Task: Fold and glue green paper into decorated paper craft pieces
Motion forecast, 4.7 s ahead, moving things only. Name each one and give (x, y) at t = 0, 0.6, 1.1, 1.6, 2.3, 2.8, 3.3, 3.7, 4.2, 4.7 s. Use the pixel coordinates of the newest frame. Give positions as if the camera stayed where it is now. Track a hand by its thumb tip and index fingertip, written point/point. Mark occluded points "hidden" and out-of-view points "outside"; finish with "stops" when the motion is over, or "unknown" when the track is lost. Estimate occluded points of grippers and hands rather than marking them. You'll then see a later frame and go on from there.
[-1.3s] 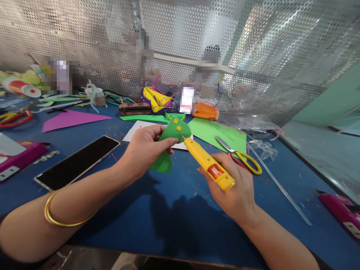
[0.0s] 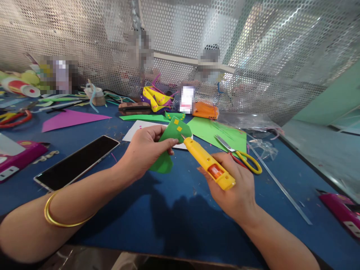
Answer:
green paper glasses with yellow squares: (171, 141) (171, 140) (172, 143) (171, 139) (167, 136) (151, 120) (154, 125) (155, 127) (158, 131) (175, 148)
yellow hot glue gun: (209, 163) (214, 161) (237, 151) (272, 132) (261, 141) (269, 148) stops
small yellow paper square: hidden hidden hidden hidden hidden (168, 141) hidden hidden hidden (193, 147)
left hand: (183, 140)/(178, 140) (183, 140)/(177, 140) (184, 142)/(178, 141) (182, 140)/(177, 137) (178, 135)/(174, 135) (162, 116)/(158, 117) (164, 119)/(160, 120) (165, 123)/(162, 122) (169, 127)/(166, 126) (180, 146)/(176, 132)
right hand: (207, 165)/(208, 165) (204, 166)/(209, 163) (220, 156)/(220, 152) (261, 138)/(268, 135) (257, 145)/(263, 145) (201, 134)/(198, 134) (167, 139)/(170, 137) (167, 140)/(170, 138) (176, 131)/(178, 133) (195, 146)/(199, 145)

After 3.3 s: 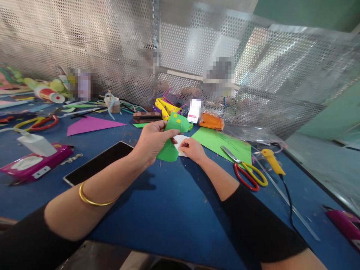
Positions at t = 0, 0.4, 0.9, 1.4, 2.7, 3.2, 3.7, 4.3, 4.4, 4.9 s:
green paper glasses with yellow squares: (173, 135) (174, 137) (176, 140) (189, 156) (194, 159) (194, 159) (194, 162) (194, 163) (194, 163) (193, 159)
small yellow paper square: hidden hidden hidden (207, 156) (202, 160) (203, 162) (204, 160) (204, 160) (204, 161) (203, 158)
left hand: (183, 131)/(178, 130) (183, 133)/(179, 132) (186, 137)/(182, 136) (194, 155)/(190, 141) (200, 162)/(197, 163) (200, 163)/(198, 164) (200, 163)/(191, 157) (201, 163)/(191, 158) (201, 164)/(191, 158) (200, 159)/(189, 147)
right hand: (177, 147)/(180, 145) (177, 147)/(179, 146) (187, 140)/(188, 142) (209, 155)/(212, 154) (209, 159)/(208, 160) (206, 161)/(207, 166) (206, 160)/(207, 165) (205, 160)/(207, 165) (205, 161)/(208, 165) (208, 158)/(211, 155)

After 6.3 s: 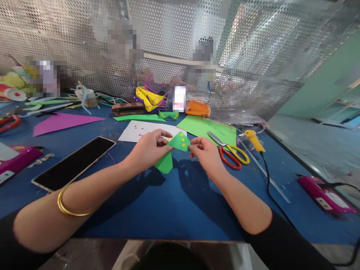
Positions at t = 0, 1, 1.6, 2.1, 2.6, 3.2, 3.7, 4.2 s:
green paper glasses with yellow squares: (174, 147) (172, 158) stops
small yellow paper square: (184, 146) (184, 159) stops
left hand: (175, 147)/(172, 139) (246, 225)/(249, 220) (249, 216)/(242, 210) outside (323, 256)/(284, 226) (301, 240)/(292, 233) unknown

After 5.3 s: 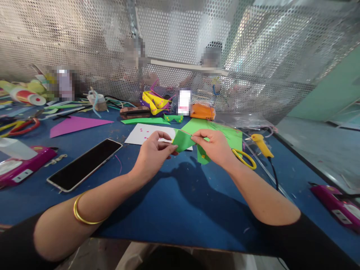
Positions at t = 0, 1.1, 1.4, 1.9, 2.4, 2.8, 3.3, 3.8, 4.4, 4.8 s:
green paper glasses with yellow squares: (190, 143) (190, 142) (190, 142) (197, 154) (196, 159) (191, 153) (179, 146) stops
yellow hot glue gun: (262, 145) (257, 139) (261, 134) (222, 139) (208, 147) (212, 151) (201, 165) stops
small yellow paper square: hidden (201, 148) (201, 150) (207, 167) (202, 176) (196, 169) hidden hidden hidden hidden
left hand: (180, 145)/(172, 137) (176, 146)/(174, 144) (176, 146)/(174, 144) (185, 156)/(181, 154) (188, 158)/(183, 160) (182, 147)/(178, 152) stops
right hand: (191, 138)/(191, 144) (248, 142)/(262, 146) (257, 140)/(261, 138) (209, 147)/(212, 142) (199, 157)/(204, 154) (203, 154)/(210, 152) (191, 165)/(204, 164) stops

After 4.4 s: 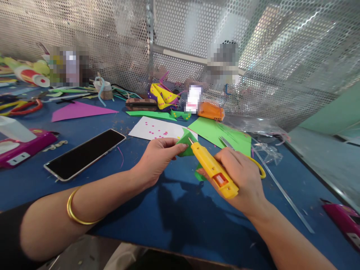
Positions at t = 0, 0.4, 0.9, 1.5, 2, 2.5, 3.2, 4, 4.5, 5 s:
green paper glasses with yellow squares: (188, 146) (188, 146) (188, 146) (188, 146) (188, 145) (188, 146) (187, 145) (187, 145) (197, 152) (199, 150)
yellow hot glue gun: (214, 170) (214, 169) (214, 170) (214, 169) (214, 169) (214, 169) (214, 169) (213, 170) (233, 155) (233, 143)
left hand: (191, 145)/(187, 151) (191, 146)/(188, 151) (191, 146)/(188, 151) (191, 146)/(187, 151) (191, 146)/(188, 150) (191, 146)/(188, 150) (190, 145)/(187, 149) (190, 144)/(188, 149) (191, 145)/(187, 149) (188, 140)/(183, 142)
right hand: (202, 167)/(216, 170) (202, 166)/(215, 169) (202, 166)/(216, 170) (201, 166)/(216, 169) (201, 166)/(216, 170) (200, 167)/(216, 170) (200, 167)/(215, 169) (200, 167)/(215, 170) (210, 160)/(223, 161) (217, 145)/(225, 148)

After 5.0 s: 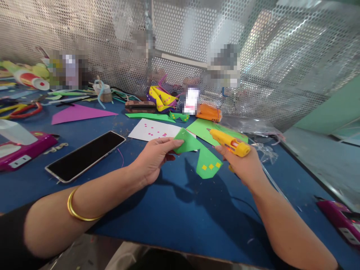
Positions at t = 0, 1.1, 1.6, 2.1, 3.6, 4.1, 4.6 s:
green paper glasses with yellow squares: (197, 150) (165, 107) (162, 103) (169, 112) (193, 148) (194, 150) (191, 147)
yellow hot glue gun: (229, 143) (261, 144) (266, 150) stops
small yellow paper square: (204, 167) (178, 112) (176, 109) (181, 118) (204, 168) (207, 173) hidden
left hand: (186, 140)/(182, 143) (151, 110)/(144, 110) (147, 107)/(140, 108) (153, 113)/(147, 115) (189, 149)/(183, 152) (189, 153)/(186, 151) (189, 152)/(191, 152)
right hand: (214, 146)/(222, 148) (259, 147)/(261, 151) (224, 134)/(222, 134) (174, 137)/(177, 137) (195, 142)/(196, 145) (195, 143)/(194, 146) (190, 147)/(190, 149)

